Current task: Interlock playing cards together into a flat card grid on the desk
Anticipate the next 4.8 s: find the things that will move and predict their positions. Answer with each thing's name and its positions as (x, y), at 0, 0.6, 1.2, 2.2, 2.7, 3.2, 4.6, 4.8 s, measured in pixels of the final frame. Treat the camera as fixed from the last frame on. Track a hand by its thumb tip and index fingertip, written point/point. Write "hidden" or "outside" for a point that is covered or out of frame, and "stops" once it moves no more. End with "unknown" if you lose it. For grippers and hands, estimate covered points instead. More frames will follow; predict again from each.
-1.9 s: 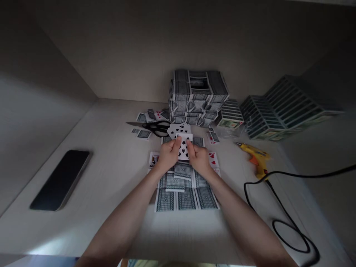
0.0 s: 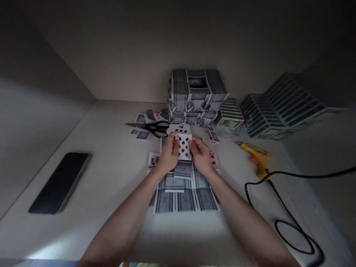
spade playing card: (184, 147) (183, 148) (182, 149) (182, 153) (184, 156) (183, 152) stops
left hand: (179, 141)/(180, 135) (178, 139)/(180, 141) (176, 141)/(178, 141) (175, 143)/(179, 145) (176, 148)/(184, 149) (180, 140)/(182, 143) (182, 141)/(180, 148) (181, 141)/(180, 147)
right hand: (190, 142)/(185, 140) (189, 142)/(186, 142) (188, 142)/(186, 142) (187, 147)/(189, 146) (185, 142)/(185, 148) (188, 141)/(187, 148) (183, 144)/(185, 151) (183, 144)/(184, 149)

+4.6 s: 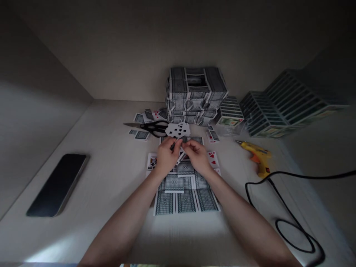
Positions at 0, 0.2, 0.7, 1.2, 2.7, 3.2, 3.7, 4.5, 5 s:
left hand: (181, 141)/(179, 148) (180, 141)/(179, 147) (179, 141)/(179, 147) (179, 141)/(178, 148) (175, 140)/(175, 145) (175, 141)/(175, 146) (173, 138)/(172, 146) stops
right hand: (182, 144)/(185, 151) (183, 145)/(183, 149) (182, 145)/(183, 150) (183, 146)/(184, 149) (182, 147)/(179, 146) (178, 148)/(180, 148) (180, 152)/(178, 149) (182, 146)/(177, 147) (181, 147)/(176, 148)

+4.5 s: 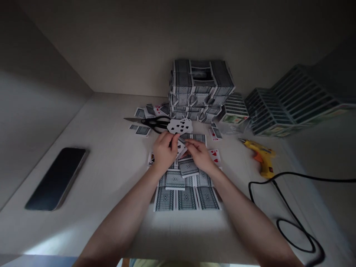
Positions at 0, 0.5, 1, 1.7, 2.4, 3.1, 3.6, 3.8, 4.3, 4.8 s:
left hand: (178, 136)/(176, 144) (176, 135)/(174, 144) (174, 132)/(172, 142) (181, 142)/(183, 131) (178, 138)/(183, 136) (175, 133)/(179, 131) (180, 136)/(179, 135) (178, 136)/(178, 134) (182, 140)/(182, 139) (182, 142)/(186, 138)
right hand: (184, 143)/(179, 143) (183, 144)/(178, 144) (182, 145)/(179, 143) (182, 143)/(184, 144) (183, 141)/(187, 147) (186, 138)/(188, 137) (184, 141)/(185, 137) (181, 144)/(184, 138) (187, 142)/(188, 143) (191, 141)/(190, 141)

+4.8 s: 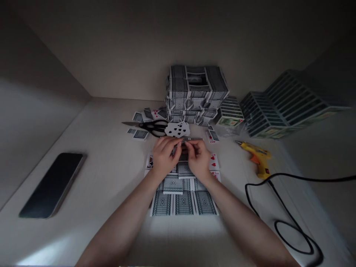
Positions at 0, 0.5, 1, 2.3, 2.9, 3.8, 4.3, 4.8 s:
left hand: (180, 146)/(183, 142) (180, 145)/(181, 145) (179, 144)/(174, 137) (176, 142)/(179, 139) (177, 138)/(172, 137) stops
right hand: (188, 145)/(187, 145) (188, 144)/(187, 144) (184, 146)/(184, 139) (182, 144)/(182, 151) (183, 142)/(183, 145) (185, 141)/(190, 147) stops

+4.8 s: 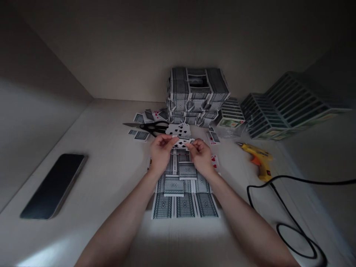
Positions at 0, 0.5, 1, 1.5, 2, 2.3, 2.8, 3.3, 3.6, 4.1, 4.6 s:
spade playing card: (182, 144) (182, 143) (182, 143) (182, 145) (185, 140) (185, 141) (178, 143) (181, 142) (179, 146) (176, 150) (178, 146)
left hand: (178, 138)/(173, 139) (183, 142)/(175, 143) (180, 140)/(175, 142) (180, 142)/(177, 143) (184, 142)/(180, 142) (181, 141)/(179, 143) (176, 137)/(172, 129) (174, 139)/(175, 137) (170, 139)/(173, 140) (168, 144)/(168, 146) (170, 140)/(174, 140)
right hand: (186, 143)/(192, 149) (185, 144)/(193, 149) (187, 143)/(189, 147) (186, 144)/(191, 148) (191, 140)/(195, 147) (191, 140)/(195, 137) (184, 146)/(184, 135) (185, 144)/(190, 139) (182, 146)/(187, 143) (183, 146)/(184, 146) (186, 143)/(186, 142)

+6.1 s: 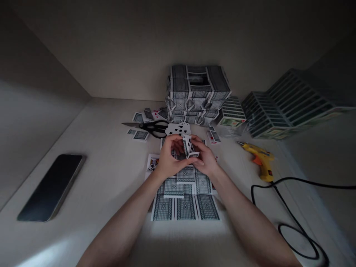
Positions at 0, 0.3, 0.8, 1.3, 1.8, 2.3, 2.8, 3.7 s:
spade playing card: (189, 147) (189, 146) (188, 144) (189, 145) (187, 147) (186, 145) (186, 146) (182, 146)
left hand: (198, 162)/(182, 140) (194, 157)/(181, 138) (194, 156)/(181, 137) (194, 158)/(182, 138) (192, 159)/(179, 139) (191, 159)/(179, 138) (190, 159)/(180, 139) (178, 138)/(175, 139)
right hand: (191, 141)/(189, 139) (192, 142)/(191, 142) (192, 142)/(190, 139) (194, 141)/(193, 138) (192, 143)/(190, 139) (191, 142)/(186, 145) stops

